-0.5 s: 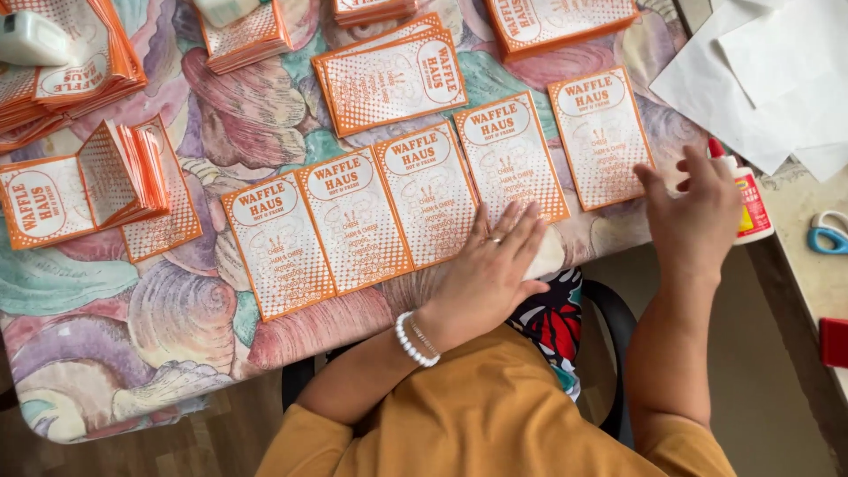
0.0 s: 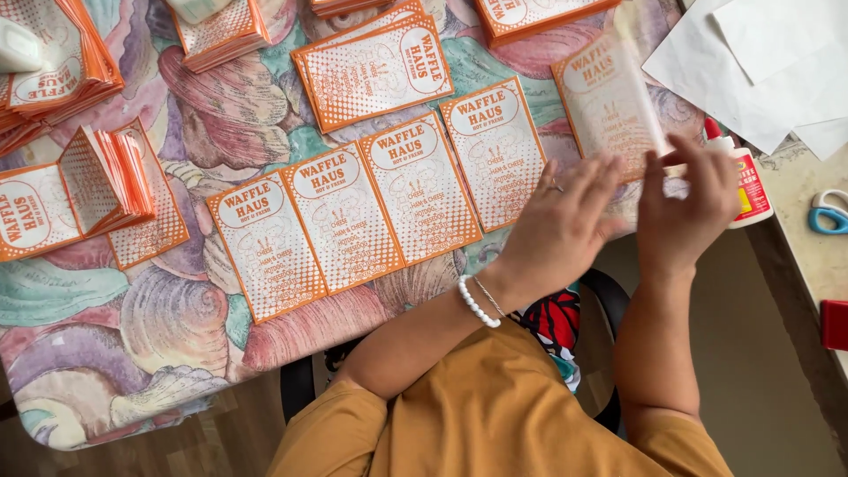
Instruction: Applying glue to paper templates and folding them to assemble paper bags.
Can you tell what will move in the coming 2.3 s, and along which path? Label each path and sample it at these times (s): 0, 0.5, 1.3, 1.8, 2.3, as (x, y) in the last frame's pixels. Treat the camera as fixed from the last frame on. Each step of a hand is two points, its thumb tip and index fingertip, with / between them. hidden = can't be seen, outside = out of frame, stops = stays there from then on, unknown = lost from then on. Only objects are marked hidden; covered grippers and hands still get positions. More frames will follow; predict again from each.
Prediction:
orange and white Waffle Haus paper template: (610, 109) (581, 118) (587, 146) stops
left hand: (621, 222)/(621, 163) (541, 235)/(546, 188) (530, 262)/(541, 225) (528, 270)/(536, 236) (521, 277)/(540, 239)
right hand: (652, 151)/(666, 140) (630, 174)/(622, 150) (738, 203)/(756, 163) (800, 239)/(808, 245) unknown

